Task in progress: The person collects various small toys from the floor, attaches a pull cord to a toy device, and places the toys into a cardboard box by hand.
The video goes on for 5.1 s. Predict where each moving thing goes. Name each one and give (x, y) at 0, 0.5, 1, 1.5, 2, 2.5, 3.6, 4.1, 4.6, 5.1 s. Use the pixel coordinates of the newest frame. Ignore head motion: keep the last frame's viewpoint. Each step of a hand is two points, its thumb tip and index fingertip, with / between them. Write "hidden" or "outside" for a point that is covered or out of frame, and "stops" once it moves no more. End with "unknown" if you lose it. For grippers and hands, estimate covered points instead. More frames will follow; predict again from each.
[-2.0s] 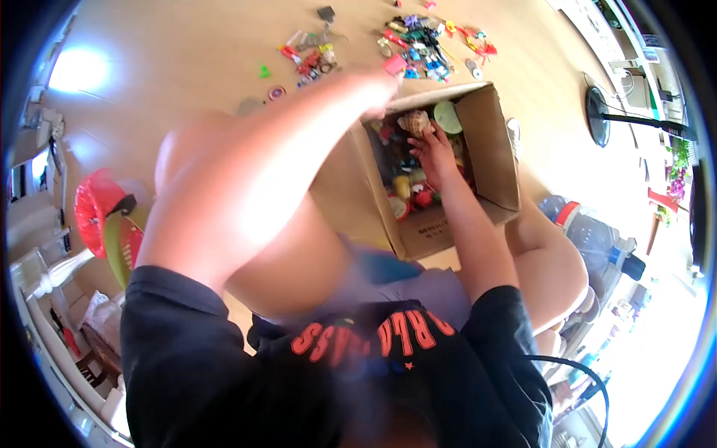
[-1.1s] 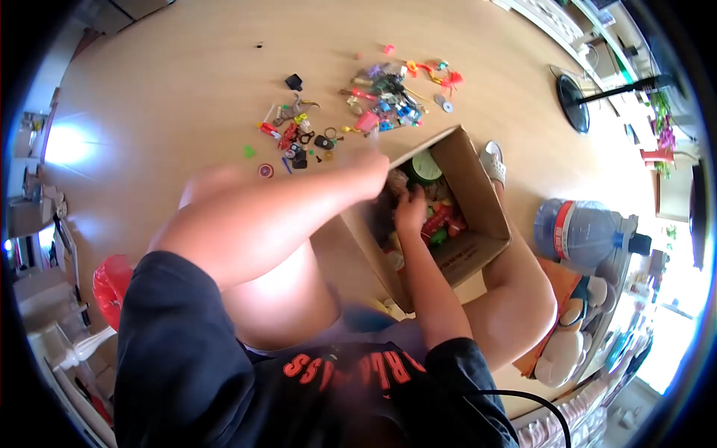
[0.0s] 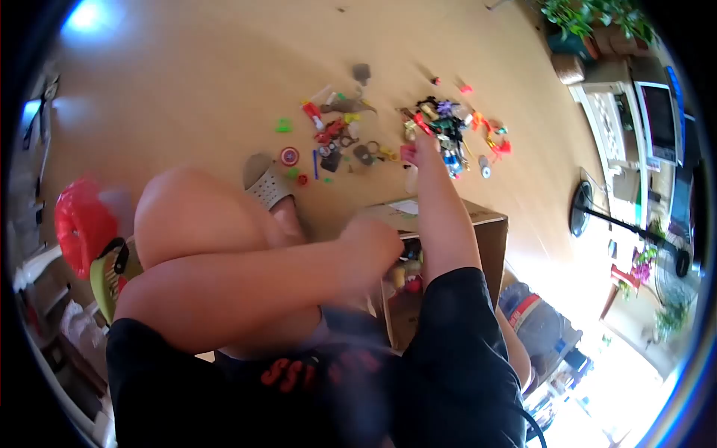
cardboard box: (431, 263) (427, 279) (445, 291) (453, 289) (434, 284) (401, 263) (406, 258) (441, 307) stops
pink toy block: (409, 153) (516, 216) (414, 218) (394, 220) (394, 220) (394, 220) (394, 220) (394, 220) (394, 220) hidden
yellow and black keychain toy: (373, 152) (373, 152) (373, 152) (373, 152) (373, 152) (373, 152) (365, 166) (460, 276) (428, 285) (424, 267)
left hand: (375, 255)/(375, 253) (390, 203)/(395, 203) (400, 235)/(400, 230) (395, 240)/(393, 238) (369, 293)/(379, 271) (369, 263)/(362, 271) (314, 275)/(312, 260) (399, 280)/(403, 274) (397, 277)/(393, 269) (404, 278)/(404, 271)
right hand: (414, 133)/(413, 136) (521, 238)/(536, 232) (408, 255)/(407, 251) (401, 255)/(401, 247) (482, 246)/(474, 240) (379, 168)/(386, 159) (362, 148)/(356, 149) (481, 268)/(466, 253) (434, 287)/(432, 276) (433, 264)/(429, 257)

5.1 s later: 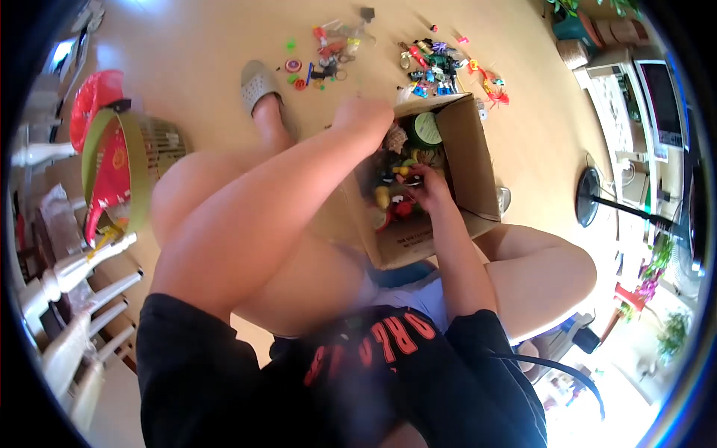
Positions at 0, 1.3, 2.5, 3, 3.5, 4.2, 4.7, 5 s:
cardboard box: (423, 179) (417, 183) (424, 185) (407, 154) (406, 139) (419, 152) (427, 160) (442, 182)
yellow and black keychain toy: (408, 175) (411, 194) stops
clear tube with yellow cap: (403, 95) (403, 95) (403, 95) (403, 95) (403, 94) (390, 6) (474, 139) (442, 184)
left hand: (372, 127)/(373, 121) (379, 139)/(373, 113) (383, 151)/(382, 142) (347, 174)/(388, 154) (344, 157)/(368, 143) (340, 143)/(363, 154) (367, 159)/(365, 158) (379, 178)/(382, 178)
right hand: (416, 167)/(413, 162) (415, 173)/(413, 173) (446, 140)/(447, 129) (438, 112)/(446, 107) (407, 102)/(411, 98) (395, 31)/(394, 23) (477, 169)/(473, 160) (439, 195)/(440, 197)

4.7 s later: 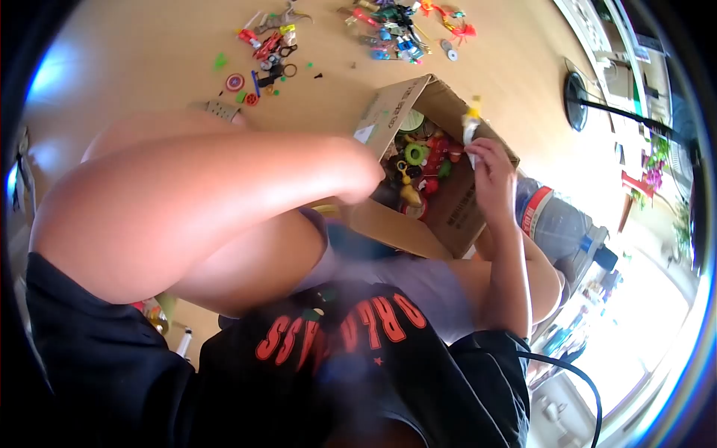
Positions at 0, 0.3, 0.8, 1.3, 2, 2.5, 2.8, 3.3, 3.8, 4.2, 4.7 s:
cardboard box: (428, 166) (446, 176) (455, 185) (461, 179) (428, 147) (421, 148) (416, 150) (443, 142) (404, 134) (389, 149) (394, 151)
clear tube with yellow cap: (470, 125) (438, 151) (383, 133) stops
small dark screw: hidden (488, 111) (488, 111) (488, 111) (462, 73) (418, 22) hidden hidden hidden hidden hidden
left hand: (367, 188)/(362, 182) (383, 193)/(384, 188) (401, 217)/(404, 203) (401, 213)/(399, 212) (386, 215)/(376, 185) (387, 217)/(370, 182) (376, 212)/(369, 176) (361, 208)/(364, 182) (315, 214)/(309, 205) (324, 221)/(316, 213) (352, 223)/(342, 218)
right hand: (479, 155)/(472, 145) (437, 162)/(439, 161) (463, 165)/(467, 158) (523, 99)/(519, 93) (458, 82)/(457, 77) (423, 30)/(419, 21) (478, 110)/(471, 95) (499, 114)/(502, 103) (466, 87)/(450, 80) (422, 65)/(416, 50) (412, 67)/(408, 58)

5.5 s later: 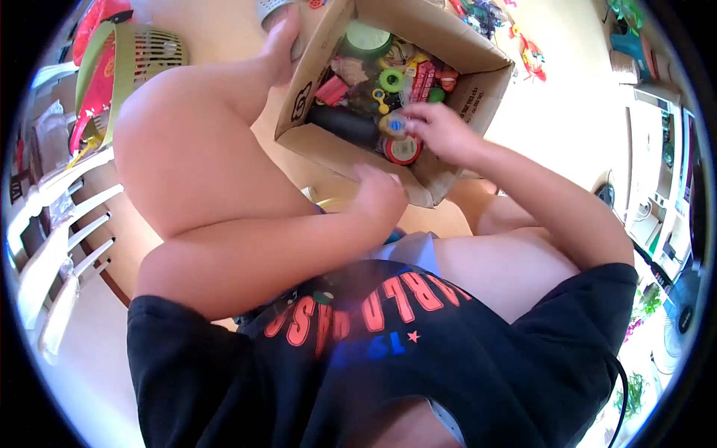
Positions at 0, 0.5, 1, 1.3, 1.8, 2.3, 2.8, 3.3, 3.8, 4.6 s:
cardboard box: (392, 99) (388, 86) (392, 86) (392, 79) (377, 78) (377, 53) (386, 50) (374, 63) (372, 70) (385, 75)
small blue and white toy: (397, 124) (395, 148) (389, 142) hidden hidden hidden hidden hidden hidden hidden
small green and red toy pieces: (314, 1) (314, 1) (314, 1) (314, 1) (314, 1) outside outside outside (340, 13) (344, 99)
left hand: (382, 200)/(380, 189) (383, 202)/(385, 185) (355, 197)/(364, 185) (331, 183)/(346, 172) (292, 164)/(309, 155) (261, 138)/(281, 132) (261, 132)/(280, 126) (285, 135)/(302, 126) (276, 137)/(293, 125) (307, 135)/(314, 111)
right hand: (405, 126)/(400, 118) (390, 145)/(398, 150) (391, 142)/(397, 144) (389, 123)/(407, 130) outside (312, 1)/outside (306, 0)/outside outside (345, 6)/(356, 2) (344, 101)/(348, 93)

